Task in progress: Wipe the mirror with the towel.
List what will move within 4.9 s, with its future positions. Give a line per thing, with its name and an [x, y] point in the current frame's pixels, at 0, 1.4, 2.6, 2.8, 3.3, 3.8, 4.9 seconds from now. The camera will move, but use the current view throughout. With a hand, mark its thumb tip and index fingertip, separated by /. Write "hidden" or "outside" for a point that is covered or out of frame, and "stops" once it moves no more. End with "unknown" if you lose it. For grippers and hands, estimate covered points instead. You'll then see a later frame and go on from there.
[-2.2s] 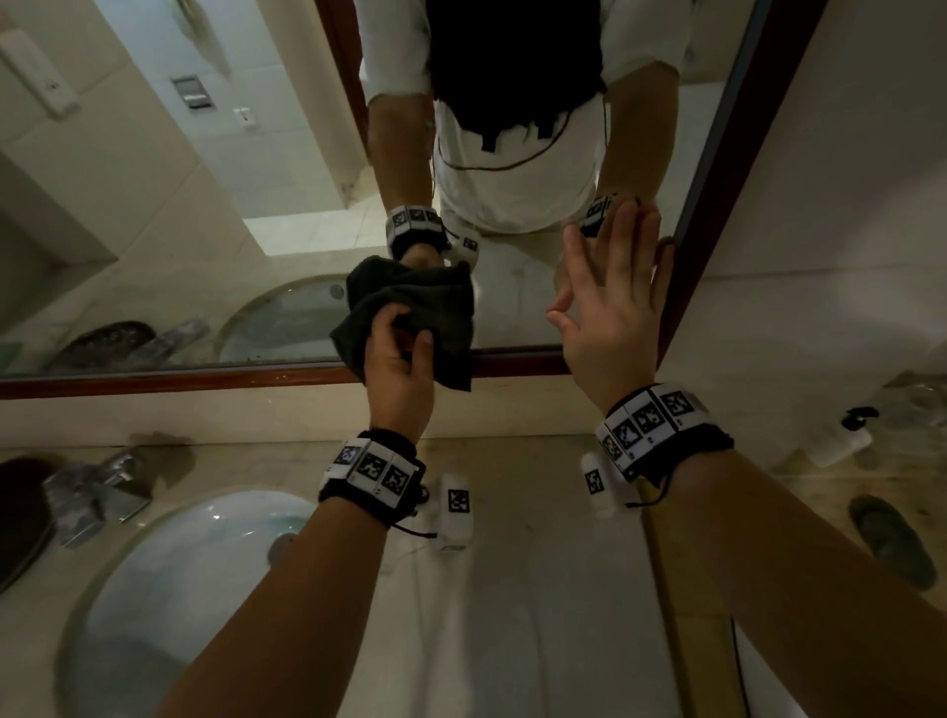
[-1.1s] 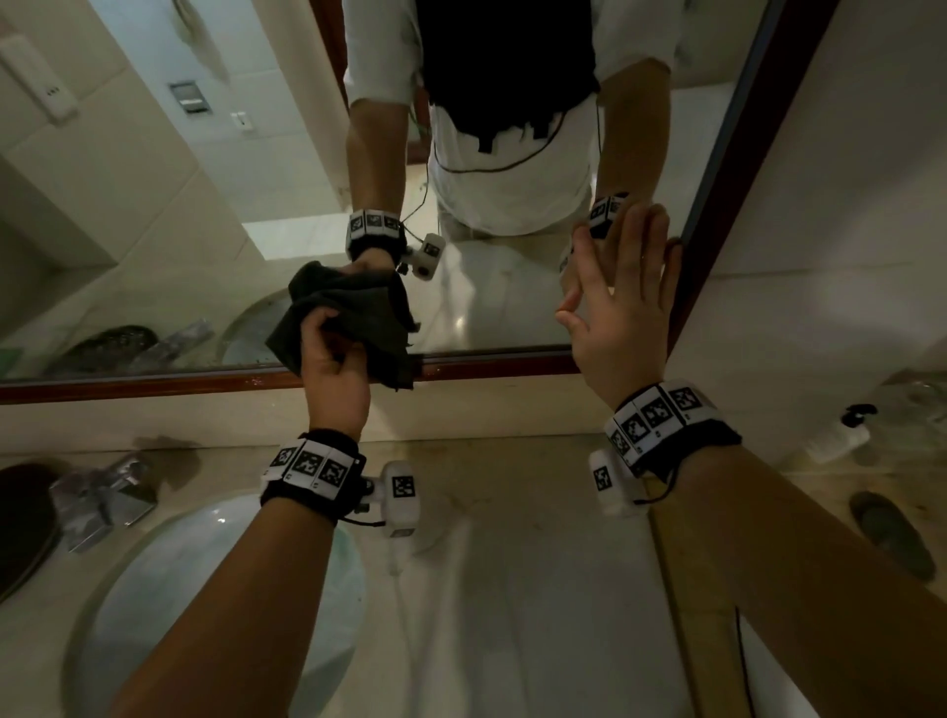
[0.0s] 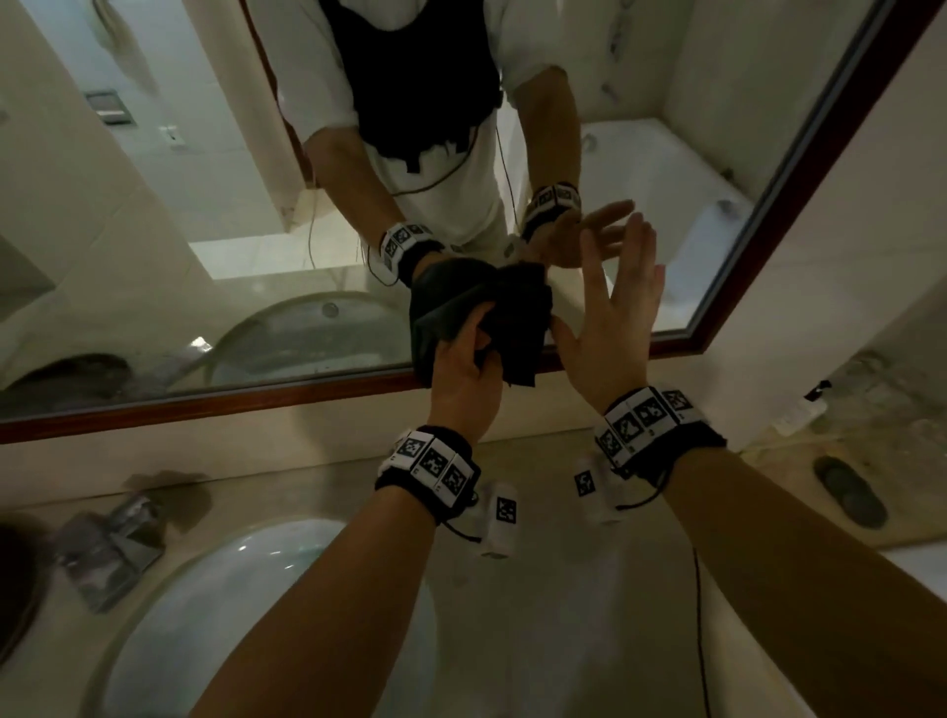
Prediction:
dark gray towel: [485, 321] [441, 309] [335, 335] [332, 335] [262, 341] [158, 352] [151, 357]
left hand: [491, 349]/[490, 302] [459, 328]/[455, 291] [374, 356]/[330, 321] [370, 353]/[329, 319] [308, 355]/[263, 326] [208, 369]/[154, 338] [184, 378]/[138, 347]
right hand: [553, 306]/[595, 233] [519, 311]/[573, 231] [517, 312]/[571, 235] [514, 313]/[570, 237] [475, 319]/[524, 242] [371, 315]/[393, 224] [385, 320]/[402, 235]

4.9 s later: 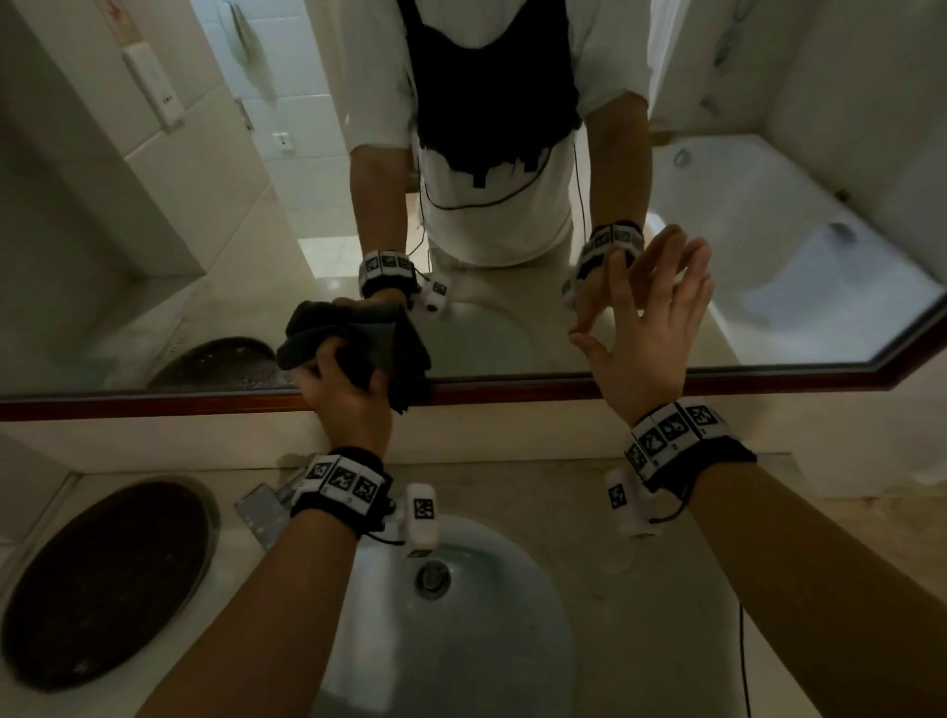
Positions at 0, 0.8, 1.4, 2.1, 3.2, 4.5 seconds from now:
dark gray towel: [355, 348] [517, 345] [397, 294] [598, 281] [409, 346] [354, 347]
left hand: [379, 370]/[346, 338] [544, 363]/[524, 334] [425, 311]/[384, 278] [629, 307]/[608, 258] [438, 364]/[422, 335] [381, 368]/[352, 337]
right hand: [574, 330]/[620, 250] [579, 324]/[616, 256] [605, 334]/[622, 263] [681, 325]/[711, 244] [534, 348]/[559, 278] [454, 331]/[488, 263]

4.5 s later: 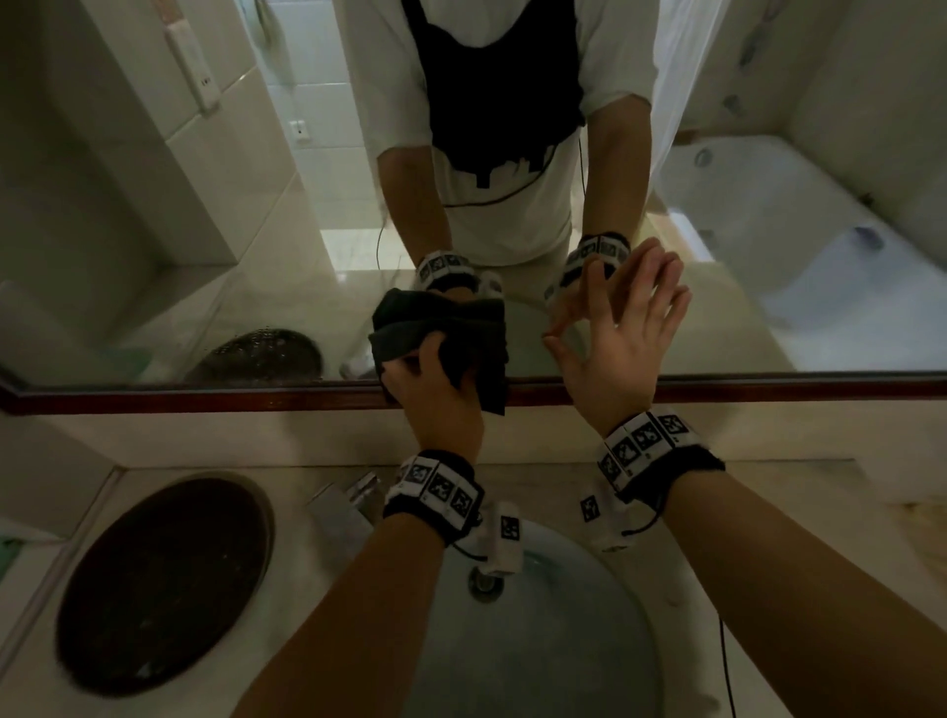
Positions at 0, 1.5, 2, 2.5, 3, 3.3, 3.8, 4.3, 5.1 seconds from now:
dark gray towel: [442, 345] [457, 333] [365, 347] [498, 341] [385, 346] [411, 345] [288, 350] [235, 337] [394, 300]
left hand: [468, 367]/[442, 334] [483, 361]/[458, 322] [391, 363]/[345, 335] [519, 358]/[494, 328] [397, 372]/[369, 336] [435, 364]/[404, 332] [314, 370]/[280, 338] [269, 353]/[222, 318] [398, 303]/[372, 277]
right hand: [551, 330]/[600, 260] [560, 333]/[599, 268] [557, 334]/[593, 271] [576, 338]/[595, 276] [579, 338]/[598, 273] [533, 343]/[547, 273] [420, 321]/[442, 248] [440, 326]/[450, 257] [494, 301]/[508, 234]

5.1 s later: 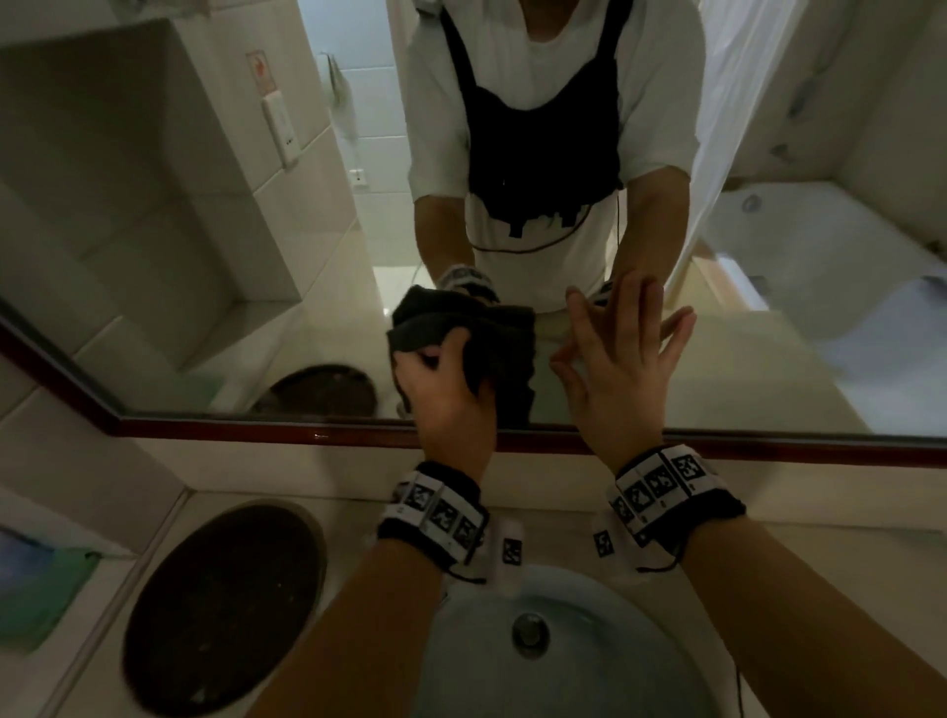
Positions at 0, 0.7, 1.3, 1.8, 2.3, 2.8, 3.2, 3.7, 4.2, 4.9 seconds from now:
dark gray towel: [466, 349] [405, 285] [395, 375] [363, 390] [283, 389] [196, 386] [318, 379] [220, 375] [220, 371] [391, 373]
left hand: [470, 352]/[448, 327] [431, 319]/[391, 262] [417, 388]/[382, 360] [384, 406]/[350, 375] [304, 405]/[267, 375] [214, 396]/[183, 375] [346, 400]/[313, 368] [240, 387]/[205, 363] [246, 384]/[204, 359] [415, 391]/[383, 357]
right hand: [560, 352]/[579, 292] [558, 354]/[578, 293] [557, 356]/[577, 294] [467, 394]/[466, 322] [414, 391]/[431, 324] [418, 392]/[435, 327] [420, 396]/[433, 333] [426, 401]/[434, 335] [492, 390]/[515, 327] [502, 410]/[512, 337]

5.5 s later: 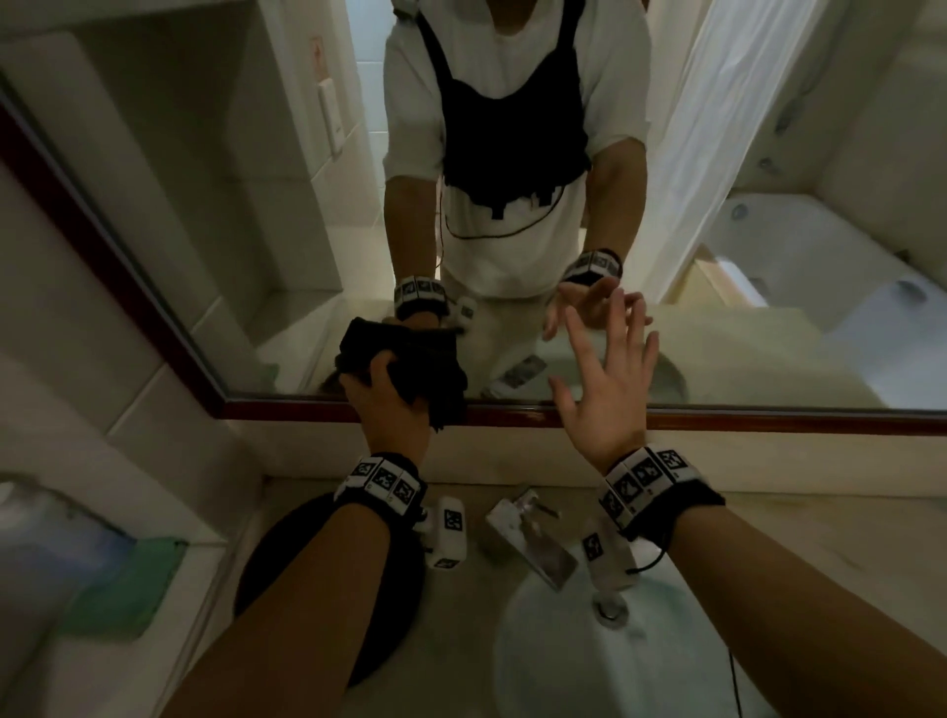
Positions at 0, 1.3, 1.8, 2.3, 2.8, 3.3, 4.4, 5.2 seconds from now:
dark gray towel: [402, 367] [239, 348] [218, 312] [257, 367] [279, 356] [223, 296] [422, 310] [287, 253]
left hand: [423, 385]/[393, 352] [246, 355]/[219, 328] [236, 335]/[200, 299] [284, 381]/[241, 355] [297, 368]/[260, 339] [236, 318]/[190, 280] [431, 343]/[398, 292] [306, 274]/[266, 235]
right hand: [556, 375]/[576, 307] [432, 369]/[444, 304] [432, 365]/[444, 307] [431, 365]/[441, 311] [445, 381]/[439, 314] [451, 377]/[442, 310] [542, 308]/[549, 232] [603, 281]/[620, 209]

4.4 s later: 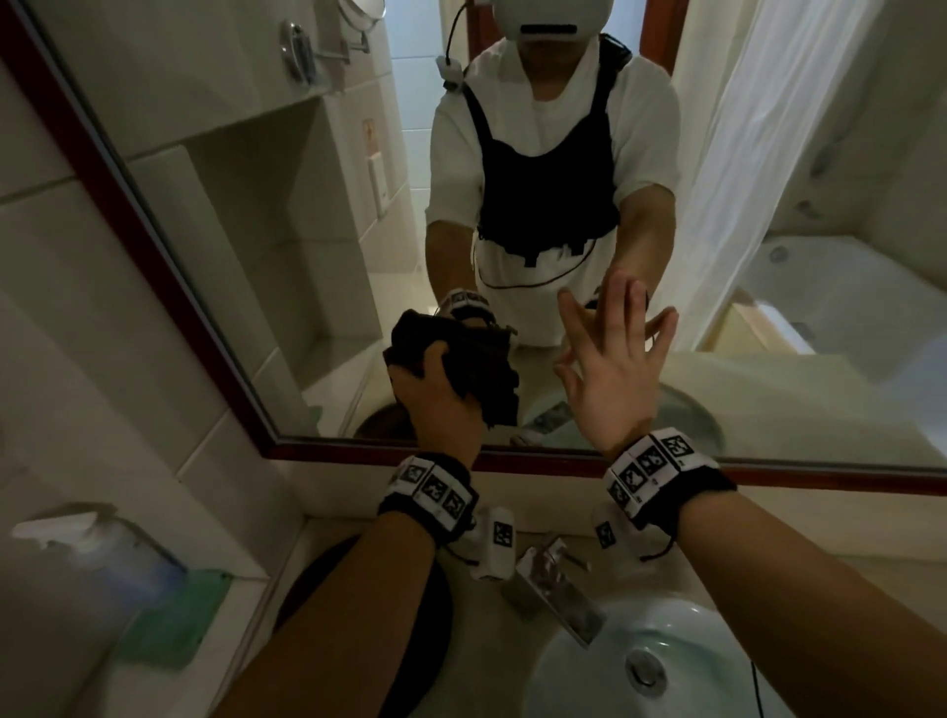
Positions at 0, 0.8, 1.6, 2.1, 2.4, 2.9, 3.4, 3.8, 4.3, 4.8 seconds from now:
dark gray towel: [454, 363] [338, 314] [469, 318] [471, 319] [506, 324] [463, 316] [278, 289] [235, 273] [216, 236] [247, 162]
left hand: [462, 393]/[433, 347] [354, 332]/[322, 299] [469, 340]/[452, 303] [478, 345]/[463, 312] [525, 359]/[520, 314] [484, 350]/[472, 303] [311, 319]/[280, 269] [270, 300]/[235, 251] [254, 265]/[208, 204] [292, 199]/[252, 117]
right hand: [565, 363]/[570, 295] [622, 339]/[634, 276] [625, 350]/[636, 275] [619, 341]/[632, 277] [622, 347]/[633, 276] [619, 349]/[633, 278] [506, 269]/[530, 159] [502, 278]/[529, 162] stops

